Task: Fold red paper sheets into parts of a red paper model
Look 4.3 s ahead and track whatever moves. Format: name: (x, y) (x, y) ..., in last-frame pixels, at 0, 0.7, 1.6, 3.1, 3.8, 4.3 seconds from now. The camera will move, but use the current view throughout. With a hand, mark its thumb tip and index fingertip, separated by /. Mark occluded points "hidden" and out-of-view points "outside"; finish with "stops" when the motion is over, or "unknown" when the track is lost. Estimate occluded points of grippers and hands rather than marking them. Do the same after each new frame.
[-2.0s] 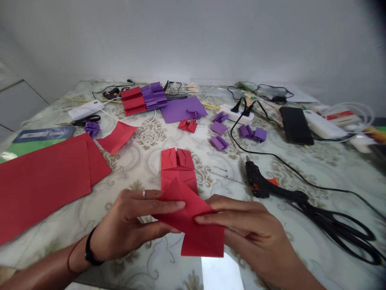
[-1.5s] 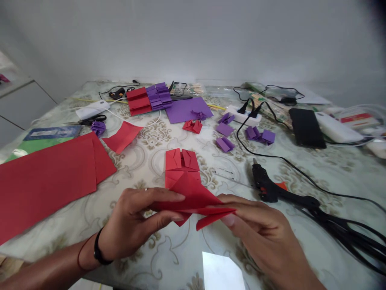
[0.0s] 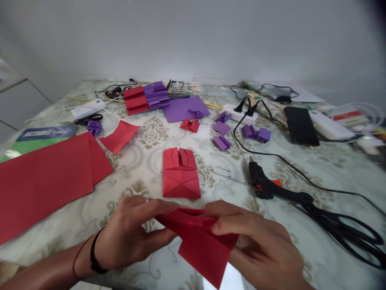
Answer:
partly folded red paper sheet: (199, 232) (199, 249) (189, 238) (183, 241) (183, 227) (185, 212)
left hand: (183, 231)/(190, 213) (181, 235)/(193, 222) (181, 232)/(190, 223) (190, 249)/(197, 224) (187, 231)/(189, 225) (183, 225)/(178, 226)
right hand: (207, 234)/(212, 235) (208, 238)/(197, 242) (201, 238)/(200, 228) (217, 234)/(215, 237) (199, 223)/(201, 238) (191, 216)/(198, 230)

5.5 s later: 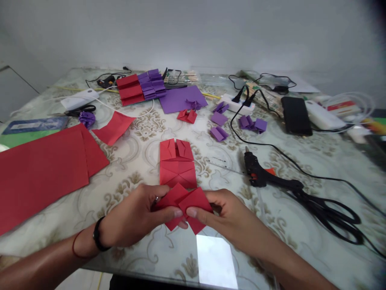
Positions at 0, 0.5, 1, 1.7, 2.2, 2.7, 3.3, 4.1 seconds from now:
partly folded red paper sheet: (184, 203) (187, 198) (193, 190) (193, 191) (195, 193) (194, 196) (192, 195) (185, 198)
left hand: (181, 209)/(175, 218) (182, 197)/(170, 215) (166, 183)/(174, 174) (171, 196)/(174, 193) (171, 193)/(174, 193) (176, 208)/(178, 189) (171, 193)/(170, 194) (182, 205)/(177, 202)
right hand: (184, 210)/(184, 220) (190, 199)/(196, 211) (198, 191)/(197, 202) (202, 189)/(199, 188) (204, 191)/(223, 208) (203, 192)/(213, 202) (201, 191)/(215, 204) (185, 204)/(191, 217)

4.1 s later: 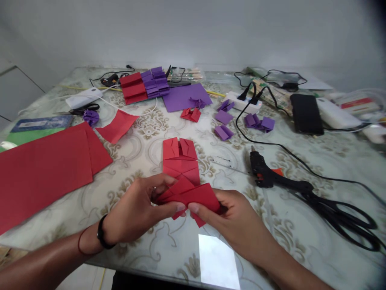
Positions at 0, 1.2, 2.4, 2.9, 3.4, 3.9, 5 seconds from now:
partly folded red paper sheet: (188, 197) (189, 197) (217, 175) (198, 190) (204, 186) (208, 180) (189, 200)
left hand: (185, 204)/(180, 201) (185, 209)/(181, 216) (188, 202)/(181, 203) (195, 204)/(194, 219) (172, 177)/(169, 195) (167, 175)/(175, 193) (186, 214)/(185, 218)
right hand: (188, 203)/(194, 217) (195, 202)/(198, 196) (210, 185)/(213, 201) (192, 200)/(198, 220) (198, 199)/(202, 215) (204, 193)/(207, 211) unknown

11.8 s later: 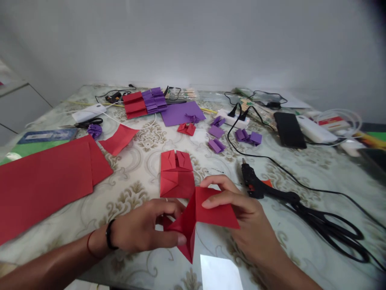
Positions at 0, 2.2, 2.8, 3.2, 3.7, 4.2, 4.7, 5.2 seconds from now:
partly folded red paper sheet: (196, 216) (195, 229) (172, 205) (176, 205) (180, 205) (180, 211) (195, 213) (184, 207)
right hand: (202, 210)/(203, 209) (194, 214)/(187, 214) (185, 202)/(186, 199) (187, 203)/(196, 210) (193, 190)/(190, 175) (201, 198)/(194, 187) (217, 208)/(205, 195) (197, 199)/(187, 192)

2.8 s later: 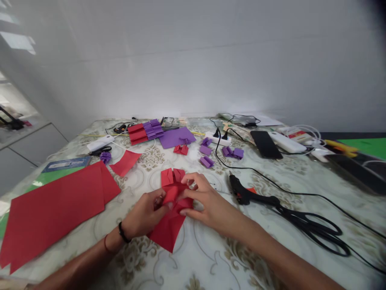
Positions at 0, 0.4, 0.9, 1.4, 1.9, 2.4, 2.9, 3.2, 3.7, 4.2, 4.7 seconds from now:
partly folded red paper sheet: (172, 213) (175, 213) (178, 211) (177, 214) (186, 212) (181, 212) (179, 212) (180, 213) (180, 211) (180, 222) (177, 233)
left hand: (171, 203)/(163, 208) (170, 202)/(172, 200) (165, 204)/(168, 197) (164, 198)/(171, 193) (166, 210)/(176, 195) (173, 204)/(172, 192) (172, 199)/(171, 199) (169, 195)/(168, 200) (171, 198)/(172, 204) (173, 202)/(176, 207) (178, 220)/(174, 225)
right hand: (182, 210)/(182, 207) (184, 211)/(190, 214) (186, 197)/(183, 187) (193, 203)/(186, 194) (205, 210)/(192, 197) (190, 204)/(182, 200) (189, 198)/(186, 198) (190, 197)/(190, 203) (192, 195)/(192, 201) (185, 204)/(183, 209) (184, 210)/(184, 215)

